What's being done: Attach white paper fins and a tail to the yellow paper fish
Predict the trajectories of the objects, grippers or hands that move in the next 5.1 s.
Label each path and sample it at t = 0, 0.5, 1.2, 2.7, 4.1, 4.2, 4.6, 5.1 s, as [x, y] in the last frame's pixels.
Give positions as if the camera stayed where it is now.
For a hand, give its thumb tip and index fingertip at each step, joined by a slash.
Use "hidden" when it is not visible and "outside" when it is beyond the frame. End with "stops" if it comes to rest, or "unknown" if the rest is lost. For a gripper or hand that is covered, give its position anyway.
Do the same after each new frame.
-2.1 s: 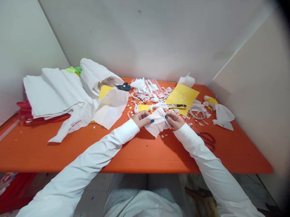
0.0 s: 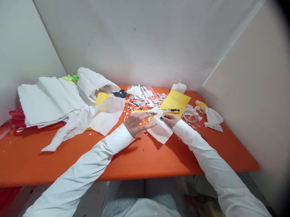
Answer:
small white paper sheet: [160, 129] [161, 132] [151, 132] [153, 135] [151, 139] stops
white tape roll: [190, 116] [190, 116] [190, 116] [190, 116] [150, 125] [152, 124] [154, 124] [154, 124]
left hand: [148, 128]/[155, 124] [152, 132]/[156, 133] [148, 140]/[147, 136] [145, 146]/[145, 144] [148, 127]/[147, 117] [148, 127]/[148, 118] [148, 128]/[148, 122] [150, 130]/[147, 124]
right hand: [160, 119]/[162, 120] [157, 125]/[152, 124] [155, 140]/[155, 138] [167, 128]/[169, 127] [154, 133]/[148, 134] [156, 132]/[151, 133] [155, 134]/[155, 132] [153, 135]/[150, 132]

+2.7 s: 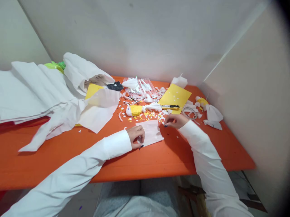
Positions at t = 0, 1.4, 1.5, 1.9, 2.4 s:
white tape roll: [190, 112] [147, 122] [149, 121] [151, 121] [152, 121]
left hand: [141, 144]/[141, 142] [145, 125]/[144, 113] [145, 125]/[145, 114] [145, 126]/[146, 119] [147, 128]/[145, 121]
right hand: [166, 125]/[167, 124] [152, 131]/[145, 132] [153, 129]/[148, 130] [153, 132]/[153, 131] [151, 133]/[148, 130]

